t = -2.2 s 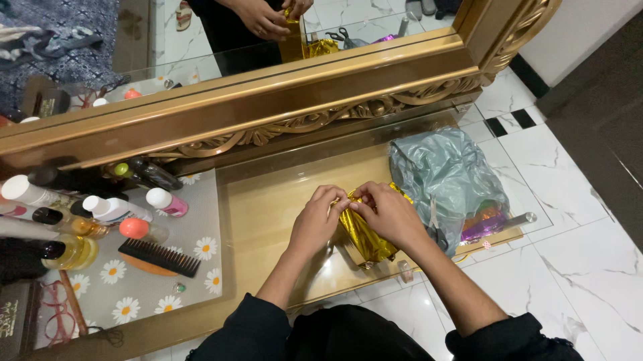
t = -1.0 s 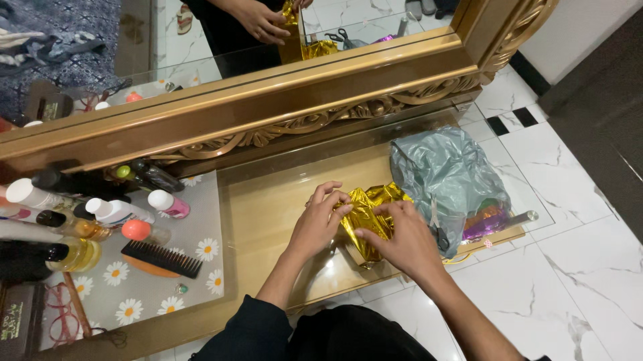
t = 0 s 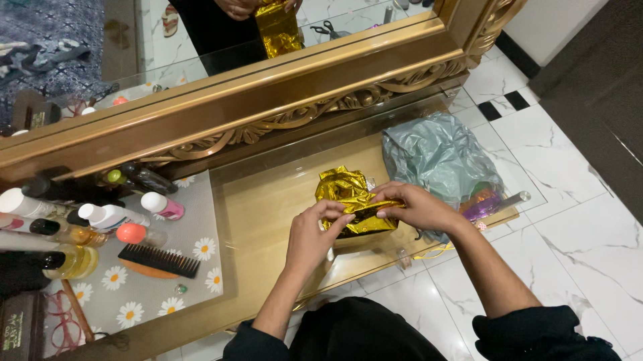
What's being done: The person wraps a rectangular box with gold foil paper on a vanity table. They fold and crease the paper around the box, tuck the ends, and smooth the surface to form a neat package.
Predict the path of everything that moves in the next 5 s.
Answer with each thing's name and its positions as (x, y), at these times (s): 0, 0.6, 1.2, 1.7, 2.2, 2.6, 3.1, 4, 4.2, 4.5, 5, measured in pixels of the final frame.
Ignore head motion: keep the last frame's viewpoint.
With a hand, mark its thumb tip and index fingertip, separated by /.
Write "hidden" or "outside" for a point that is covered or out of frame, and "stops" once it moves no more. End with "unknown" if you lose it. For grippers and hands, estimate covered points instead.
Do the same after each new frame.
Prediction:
left hand: (350, 217)/(342, 211) (353, 224)/(341, 218) (355, 227)/(352, 211) (354, 226)/(347, 213) (353, 222)/(349, 217) (351, 223)/(348, 218) (350, 227)/(351, 222) (351, 226)/(351, 221) stops
right hand: (378, 216)/(374, 204) (368, 221)/(366, 209) (370, 218)/(365, 214) (369, 216)/(365, 212) (371, 211)/(391, 171) (380, 227)/(388, 205) (373, 230)/(384, 195) (386, 218)/(391, 198) (387, 223)/(384, 206) (389, 212)/(379, 207) (383, 206)/(384, 202)

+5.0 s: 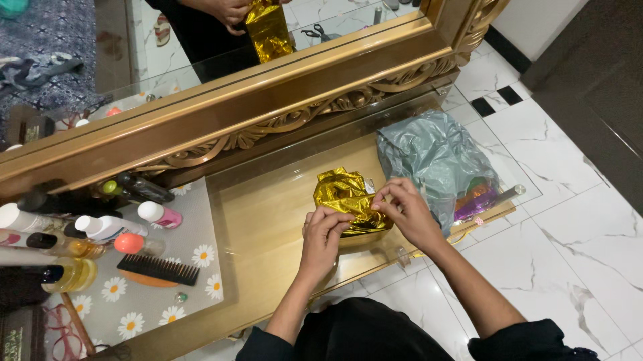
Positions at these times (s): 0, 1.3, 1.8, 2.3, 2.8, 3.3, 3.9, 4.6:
left hand: (347, 224)/(352, 218) (351, 219)/(348, 217) (354, 218)/(349, 217) (347, 213)/(350, 212) (349, 219)/(331, 200) (337, 202)/(335, 202) (341, 199)/(328, 188) (355, 212)/(333, 194)
right hand: (379, 204)/(380, 201) (370, 223)/(378, 207) (366, 223)/(370, 211) (366, 220)/(371, 221) (363, 213)/(364, 214) (366, 206)/(367, 203) (365, 203)/(368, 200) (378, 195)/(379, 184)

